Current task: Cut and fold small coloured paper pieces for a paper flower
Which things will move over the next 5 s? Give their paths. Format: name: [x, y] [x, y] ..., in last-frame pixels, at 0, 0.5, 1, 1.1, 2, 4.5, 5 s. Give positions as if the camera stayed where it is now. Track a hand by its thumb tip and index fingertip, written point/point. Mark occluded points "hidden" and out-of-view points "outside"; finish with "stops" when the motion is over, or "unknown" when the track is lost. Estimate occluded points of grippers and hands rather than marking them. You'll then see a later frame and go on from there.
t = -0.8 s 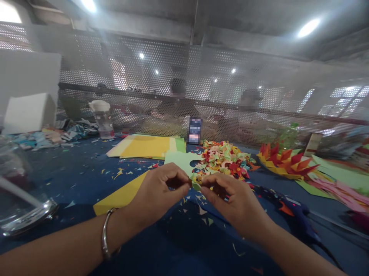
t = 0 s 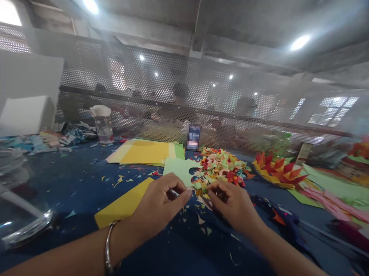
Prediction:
left hand: [191, 191]/[186, 198] [184, 186]/[181, 193] [172, 167]/[171, 174] [169, 164]/[169, 172] [160, 174]/[159, 174] [138, 152]/[136, 150] [133, 148]/[129, 146]
right hand: [210, 191]/[210, 197] [235, 155]/[234, 159] [236, 159]/[238, 159] [239, 156]/[240, 159] [232, 163]/[234, 167] [207, 230]/[204, 235] [211, 212]/[210, 220]

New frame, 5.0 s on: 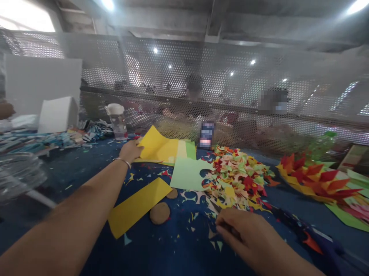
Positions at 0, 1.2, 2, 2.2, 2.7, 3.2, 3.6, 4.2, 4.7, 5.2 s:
large yellow paper sheet: [157, 147] [210, 167] [176, 134] [176, 141] [198, 163] [196, 171] [193, 176] [183, 174] [182, 178] [180, 177]
large brown cardboard disc: [160, 213] [160, 213] [158, 215] [173, 218] [195, 203] [195, 204] [196, 208] [197, 193] [198, 198] [196, 198]
left hand: [144, 146]/[141, 144] [188, 170]/[193, 166] [173, 161]/[181, 157] [176, 163]/[183, 159] [194, 184]/[200, 187] [193, 187]/[200, 190] [201, 201]/[206, 195] [198, 190]/[202, 183] [199, 195]/[202, 189] [198, 194]/[200, 188]
right hand: [223, 227]/[222, 235] [232, 189]/[228, 194] [158, 224]/[160, 210] [174, 228]/[171, 212] [202, 214]/[194, 197] [203, 217]/[193, 200] [203, 219]/[194, 205] [206, 200]/[206, 211] [204, 197]/[208, 211] [205, 203]/[210, 199]

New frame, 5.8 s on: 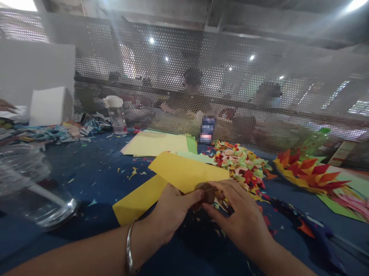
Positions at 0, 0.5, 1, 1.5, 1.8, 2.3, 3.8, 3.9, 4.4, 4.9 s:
large yellow paper sheet: [188, 172] [187, 170] [176, 164] [178, 164] [178, 165] [177, 166] [188, 172] [189, 170] [201, 172] [186, 166]
large brown cardboard disc: [204, 193] [203, 188] [190, 176] [192, 176] [193, 176] [193, 176] [205, 187] [205, 187] [205, 189] [195, 180]
small thread snips: [234, 218] [234, 218] [234, 218] [234, 211] [232, 203] [223, 191] [220, 188] [220, 188] [224, 191] [222, 193]
left hand: [207, 192]/[208, 181] [205, 185]/[203, 185] [192, 175]/[190, 178] unknown
right hand: [207, 203]/[210, 184] [212, 194]/[210, 195] [229, 202]/[231, 209] [239, 213]/[239, 217] [236, 205]/[241, 211] [225, 194]/[228, 204] [221, 188]/[225, 208] [222, 188]/[226, 209] [225, 192]/[234, 213] [225, 194]/[233, 219]

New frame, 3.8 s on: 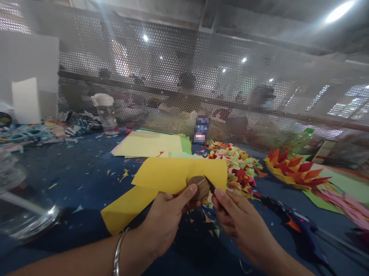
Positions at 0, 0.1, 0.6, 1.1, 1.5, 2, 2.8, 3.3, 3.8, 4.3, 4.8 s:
large yellow paper sheet: [181, 173] [182, 172] [194, 173] [179, 167] [193, 171] [202, 177] [199, 177] [209, 175] [226, 171] [237, 176] [229, 173]
large brown cardboard disc: [198, 188] [199, 188] [199, 191] [188, 181] [192, 188] [200, 198] [201, 201] [199, 203] [197, 204] [198, 208] [199, 208]
small thread snips: [213, 189] [213, 189] [216, 192] [214, 194] [215, 195] [218, 197] [220, 198] [220, 200] [218, 202] stops
left hand: [200, 185]/[202, 185] [199, 186]/[202, 189] [199, 186]/[202, 183] [190, 178]/[192, 182] [197, 183]/[203, 178] [206, 193]/[211, 176] [207, 197]/[202, 172] [206, 197]/[198, 173] [204, 204]/[198, 173] [207, 210]/[201, 172] [207, 207]/[204, 198]
right hand: [214, 188]/[218, 208] [215, 189]/[220, 209] [218, 193]/[227, 213] [218, 195]/[226, 219] [219, 194]/[227, 218] [218, 195]/[229, 219] [221, 198]/[232, 221] [220, 200]/[233, 222] [220, 202]/[232, 225] [220, 207]/[233, 229] [219, 204]/[234, 226]

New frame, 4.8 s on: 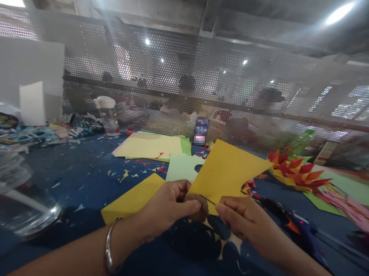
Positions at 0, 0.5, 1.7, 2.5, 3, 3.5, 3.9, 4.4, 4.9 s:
large yellow paper sheet: [226, 173] [216, 198] [219, 201] [218, 203] [216, 200] [211, 218] stops
large brown cardboard disc: [196, 208] [195, 205] [198, 209] [197, 208] [197, 208] [199, 216] [201, 226] [197, 198] [202, 205]
small thread snips: [214, 204] [215, 203] [215, 205] [215, 203] [216, 203] [218, 196] [212, 207] [220, 196] [216, 202]
left hand: [204, 206]/[201, 198] [205, 205]/[202, 207] [206, 210]/[203, 215] [208, 211]/[204, 217] [208, 213]/[209, 217] [216, 226]/[218, 224] [214, 235]/[199, 237] [206, 202]/[197, 211] [209, 208]/[206, 217]
right hand: [215, 204]/[230, 225] [217, 204]/[231, 225] [216, 206]/[231, 226] [217, 206]/[234, 224] [217, 205]/[233, 224] [220, 202]/[231, 219] [208, 220]/[215, 223] [217, 204]/[220, 213] [219, 208]/[224, 222]

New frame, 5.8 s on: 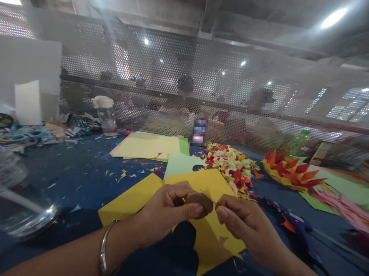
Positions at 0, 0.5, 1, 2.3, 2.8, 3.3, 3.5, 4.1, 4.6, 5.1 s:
large brown cardboard disc: [199, 205] [199, 206] [198, 205] [198, 208] [198, 202] [198, 205] [198, 207] [197, 210] [189, 216] [165, 229]
small thread snips: [214, 202] [214, 202] [215, 203] [210, 197] [212, 199] [210, 195] [209, 198] [208, 205] [215, 189] [216, 186]
left hand: [206, 209]/[211, 214] [206, 210]/[207, 216] [205, 209]/[199, 218] [206, 216]/[200, 207] [206, 202]/[207, 204] [207, 209]/[208, 207] [208, 213]/[208, 211] [206, 217]/[206, 218] [195, 219]/[199, 207] [179, 210]/[181, 207]
right hand: [215, 206]/[227, 225] [216, 205]/[228, 225] [216, 206]/[229, 226] [206, 205]/[210, 212] [205, 207]/[207, 211] [211, 201]/[211, 211] [209, 206]/[212, 217] [209, 212]/[218, 225] [216, 197]/[222, 209] [215, 192]/[225, 205]

